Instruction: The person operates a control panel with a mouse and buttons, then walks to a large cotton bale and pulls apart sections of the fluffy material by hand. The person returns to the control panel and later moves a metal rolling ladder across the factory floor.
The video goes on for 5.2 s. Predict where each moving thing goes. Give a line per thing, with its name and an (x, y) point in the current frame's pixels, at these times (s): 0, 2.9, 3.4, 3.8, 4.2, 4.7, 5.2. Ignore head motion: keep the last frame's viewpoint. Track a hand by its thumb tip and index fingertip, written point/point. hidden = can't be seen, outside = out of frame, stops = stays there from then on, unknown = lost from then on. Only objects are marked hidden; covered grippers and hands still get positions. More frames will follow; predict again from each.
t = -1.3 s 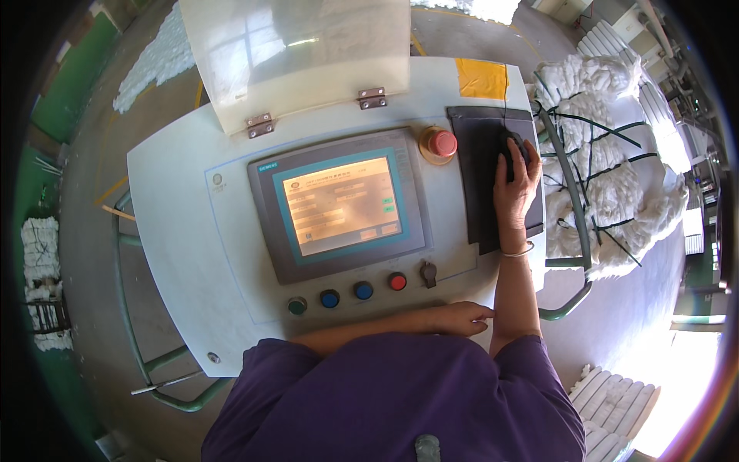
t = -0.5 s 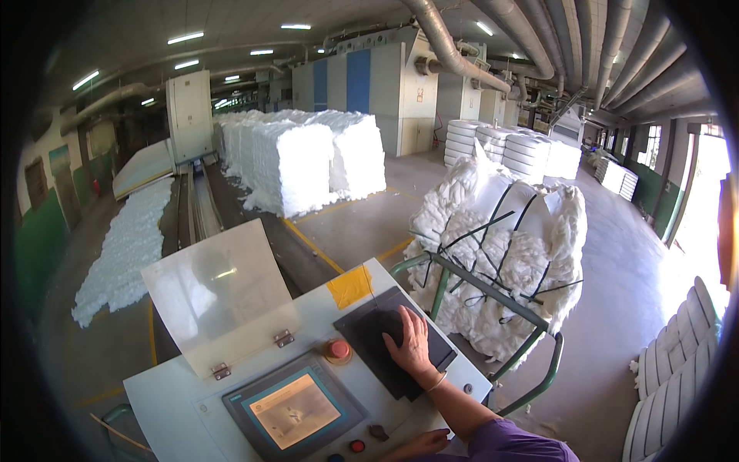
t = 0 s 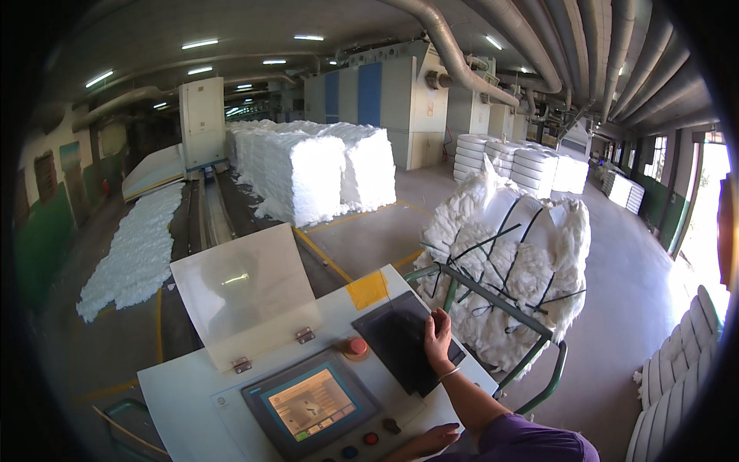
left hand: (458, 435)/(460, 427) (163, 461)/outside outside outside outside outside outside
right hand: (430, 319)/(438, 311) (435, 314)/(434, 325) (436, 314)/(435, 324) (438, 314)/(435, 323) (437, 314)/(437, 323) (441, 313)/(441, 323) (443, 311)/(443, 320)

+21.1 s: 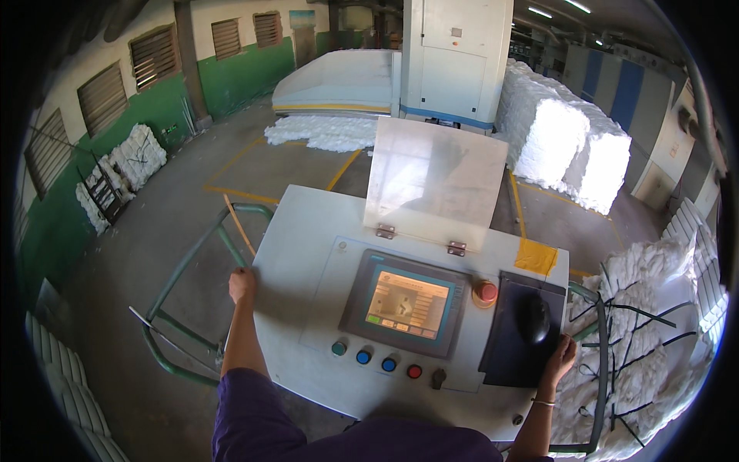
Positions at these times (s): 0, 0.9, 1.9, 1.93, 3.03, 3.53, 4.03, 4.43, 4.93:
right hand: (568, 338)/(565, 337) (571, 335)/(568, 333) (423, 370)/(421, 362) stops

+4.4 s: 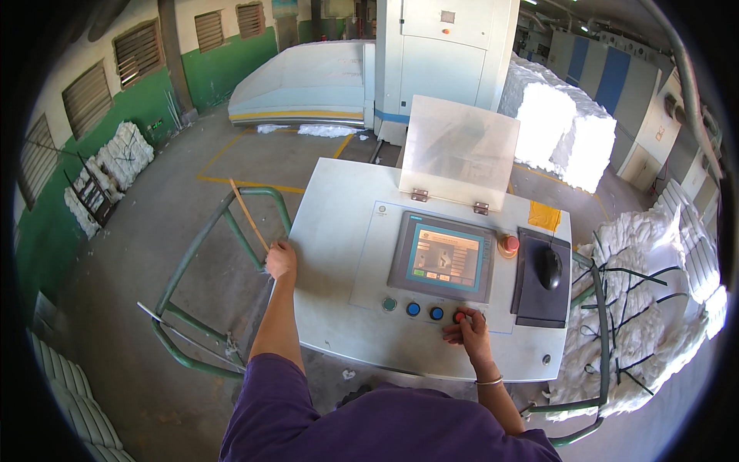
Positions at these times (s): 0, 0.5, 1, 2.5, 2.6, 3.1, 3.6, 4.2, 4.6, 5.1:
left hand: (281, 242)/(281, 247) (281, 242)/(281, 247) (280, 242)/(280, 247) (276, 242)/(275, 246) (275, 242)/(274, 245) (274, 242)/(273, 244) (295, 259)/(288, 249) (428, 317)/(431, 320) stops

